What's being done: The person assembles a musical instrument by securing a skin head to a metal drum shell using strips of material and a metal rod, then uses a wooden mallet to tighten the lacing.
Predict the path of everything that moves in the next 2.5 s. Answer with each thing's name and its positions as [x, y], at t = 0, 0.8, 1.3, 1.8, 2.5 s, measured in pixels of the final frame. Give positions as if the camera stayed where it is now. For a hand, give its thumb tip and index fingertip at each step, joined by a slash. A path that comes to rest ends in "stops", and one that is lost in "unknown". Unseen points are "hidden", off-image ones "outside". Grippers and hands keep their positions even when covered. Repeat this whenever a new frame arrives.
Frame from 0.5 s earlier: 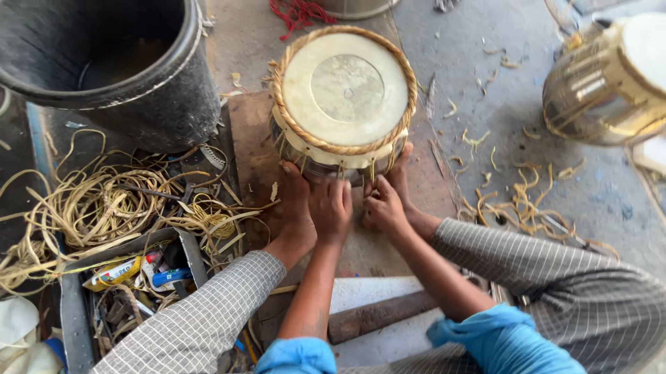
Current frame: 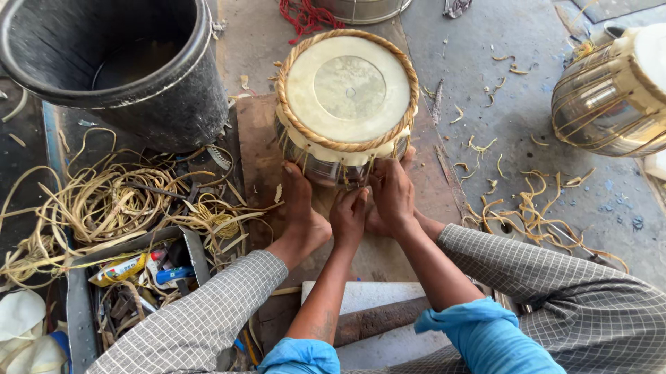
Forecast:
metal drum with cream skin head and braided rim: [347, 106] [346, 82] [353, 97] stops
left hand: [364, 192]/[362, 188] [343, 158]/[346, 161] [353, 169]/[349, 171] [352, 172]/[347, 176] [366, 186]/[363, 176]
right hand: [373, 178]/[381, 170] [384, 173]/[384, 166] [367, 171]/[377, 168] [367, 176]/[375, 176] [369, 177]/[368, 173]

